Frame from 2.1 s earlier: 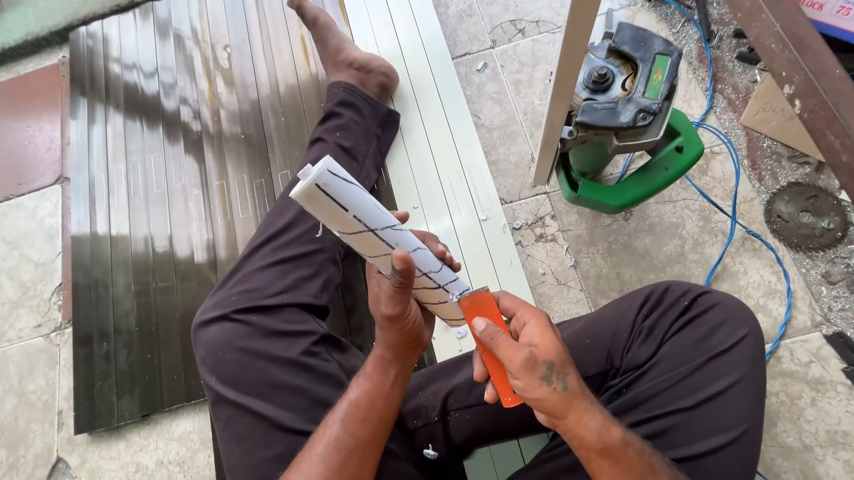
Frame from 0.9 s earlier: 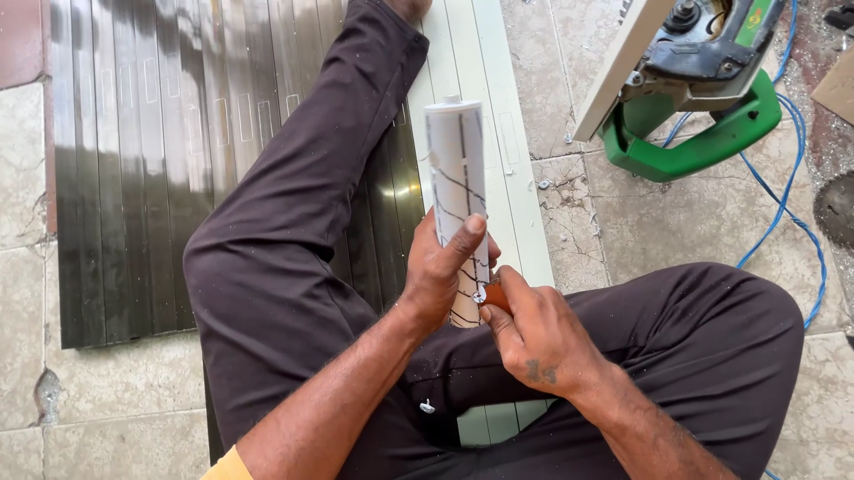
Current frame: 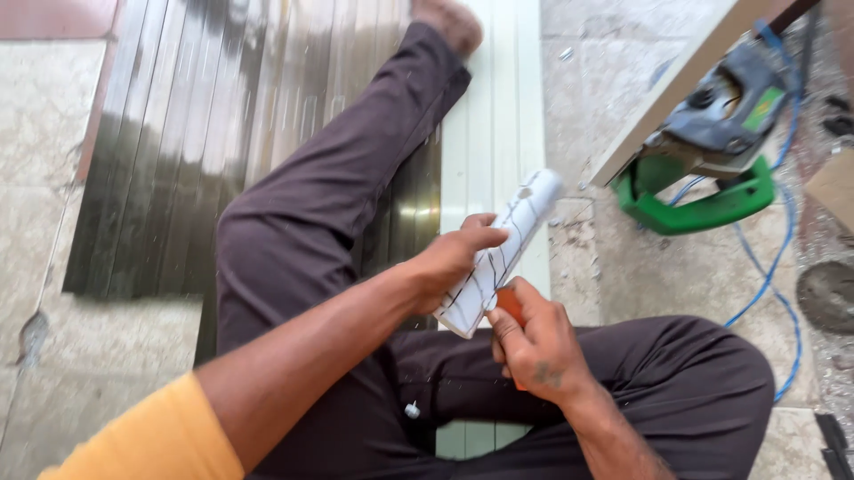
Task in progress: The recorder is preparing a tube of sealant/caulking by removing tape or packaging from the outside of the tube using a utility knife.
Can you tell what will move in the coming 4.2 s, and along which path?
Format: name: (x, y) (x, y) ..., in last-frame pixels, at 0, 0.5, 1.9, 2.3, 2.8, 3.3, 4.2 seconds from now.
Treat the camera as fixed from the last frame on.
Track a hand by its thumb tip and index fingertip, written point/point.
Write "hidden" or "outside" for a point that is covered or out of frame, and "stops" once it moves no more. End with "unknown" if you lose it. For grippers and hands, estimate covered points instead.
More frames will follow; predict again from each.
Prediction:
white sealant tube with black lines: (499, 253) (518, 243) (505, 245) (511, 278) (539, 241) (527, 250) (513, 283)
orange utility knife: (511, 320) (530, 315) (528, 292) (538, 282) (559, 296) (548, 304) (566, 279)
left hand: (504, 230)/(500, 230) (502, 248)/(513, 221) (483, 194)/(518, 226) (505, 186)/(531, 226) (532, 182)/(544, 204) (536, 208)/(534, 222) (522, 186)/(535, 227)
right hand: (494, 308)/(493, 309) (524, 278)/(510, 279) (524, 273)/(511, 285) (533, 268)/(524, 270) (566, 274)/(544, 258) (549, 279)/(532, 267) (557, 275)/(570, 249)

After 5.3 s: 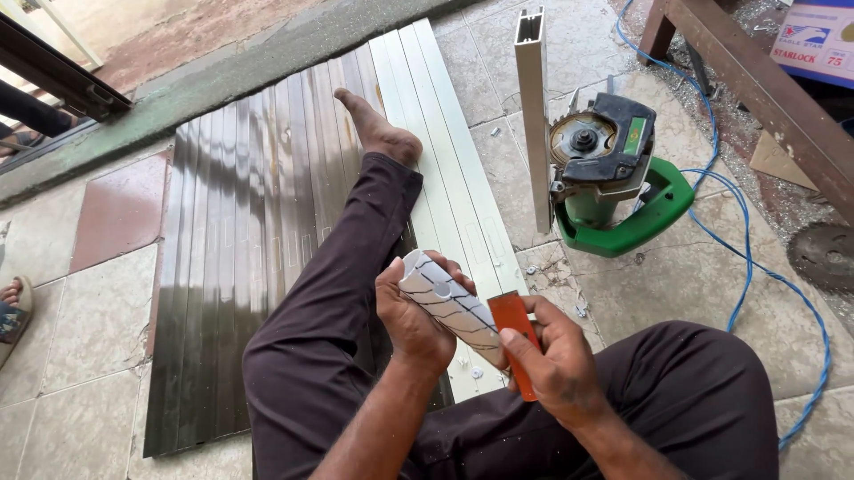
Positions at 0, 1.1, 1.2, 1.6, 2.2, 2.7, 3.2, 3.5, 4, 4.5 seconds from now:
white sealant tube with black lines: (454, 307) (455, 328) (456, 327) (463, 345) (459, 332) (462, 352) (457, 372) (446, 381) (430, 366) (439, 308)
orange utility knife: (515, 343) (499, 368) (499, 363) (491, 337) (495, 343) (490, 337) (484, 335) (475, 336) (518, 334) (559, 301)
left hand: (396, 265)/(438, 266) (433, 301)/(457, 298) (432, 297)/(459, 298) (426, 280)/(464, 293) (431, 286)/(460, 295) (425, 279)/(462, 296) (437, 279)/(471, 307) (444, 284)/(471, 311) (420, 264)/(451, 299) (348, 277)/(381, 263)
right hand: (507, 330)/(498, 312) (482, 346)/(471, 331) (483, 346)/(475, 326) (481, 340)/(479, 309) (483, 341)/(477, 324) (480, 342)/(479, 309) (478, 346)/(477, 311) (475, 350)/(468, 315) (504, 332)/(499, 309) (515, 316)/(531, 294)

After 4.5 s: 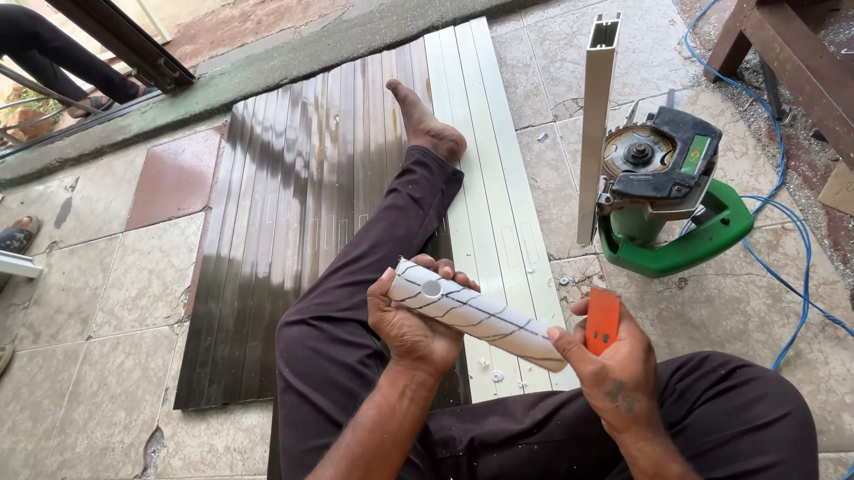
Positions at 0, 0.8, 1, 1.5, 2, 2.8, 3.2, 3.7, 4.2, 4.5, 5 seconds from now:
white sealant tube with black lines: (478, 315) (534, 372) (523, 367) (460, 312) (454, 307) (446, 311) (456, 316) (460, 325) (460, 345) (463, 360) (465, 347)
orange utility knife: (602, 324) (635, 322) (618, 329) (516, 393) (518, 394) (519, 403) (522, 405) (500, 376) (482, 380) (497, 386) (527, 396)
left hand: (391, 273)/(425, 263) (511, 415)/(516, 318) (521, 418)/(524, 323) (454, 315)/(472, 292) (455, 327)/(460, 295) (459, 347)/(446, 292) (470, 355)/(457, 300) (462, 329)/(474, 313) (463, 321)/(477, 342) (472, 329)/(476, 356) (422, 329)/(476, 313)
right hand: (554, 333)/(572, 312) (622, 300)/(615, 288) (614, 306)/(596, 288) (507, 368)/(492, 365) (505, 366)/(490, 362) (505, 367)/(482, 365) (503, 367)/(484, 371) (494, 384)/(498, 377) (489, 394)/(486, 375) (492, 395)/(483, 378) (509, 364)/(497, 364)

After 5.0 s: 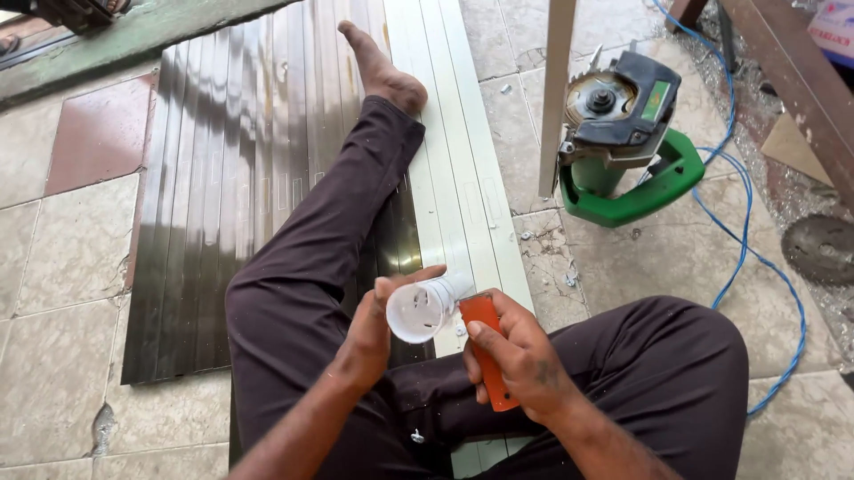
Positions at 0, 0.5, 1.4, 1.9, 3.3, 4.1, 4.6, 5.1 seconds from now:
white sealant tube with black lines: (427, 304) (432, 305) (421, 354) (400, 374) (399, 338) (396, 277) (414, 293) (432, 322)
orange utility knife: (490, 351) (487, 363) (456, 340) (440, 342) (488, 352) (477, 354) (461, 339) (450, 350)
left hand: (380, 286)/(440, 269) (410, 324)/(449, 289) (420, 272)/(449, 321) (406, 303)/(424, 322) (381, 329)/(425, 271) (401, 287)/(434, 279) (414, 280)/(444, 296) (444, 279)/(454, 318)
right hand: (472, 320)/(461, 320) (466, 331)/(453, 332) (456, 350)/(458, 334) (444, 358)/(442, 343) (467, 319)/(452, 319) (455, 327)/(444, 327) (456, 349)/(464, 344) (456, 366)/(457, 350)

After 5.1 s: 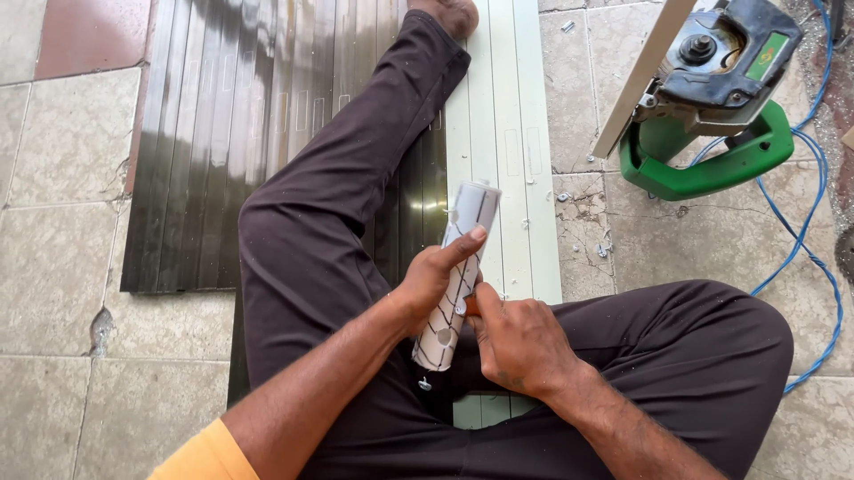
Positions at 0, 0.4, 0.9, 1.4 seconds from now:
white sealant tube with black lines: (456, 276) (458, 282) (503, 237) (484, 233)
orange utility knife: (472, 307) (477, 303) (548, 295) (538, 306)
left hand: (477, 233)/(478, 274) (472, 235)/(478, 271) (488, 286)/(496, 208) (498, 224)/(506, 219)
right hand: (477, 323)/(480, 307) (478, 316)/(483, 308) (532, 257)/(519, 261) (518, 266)/(504, 274)

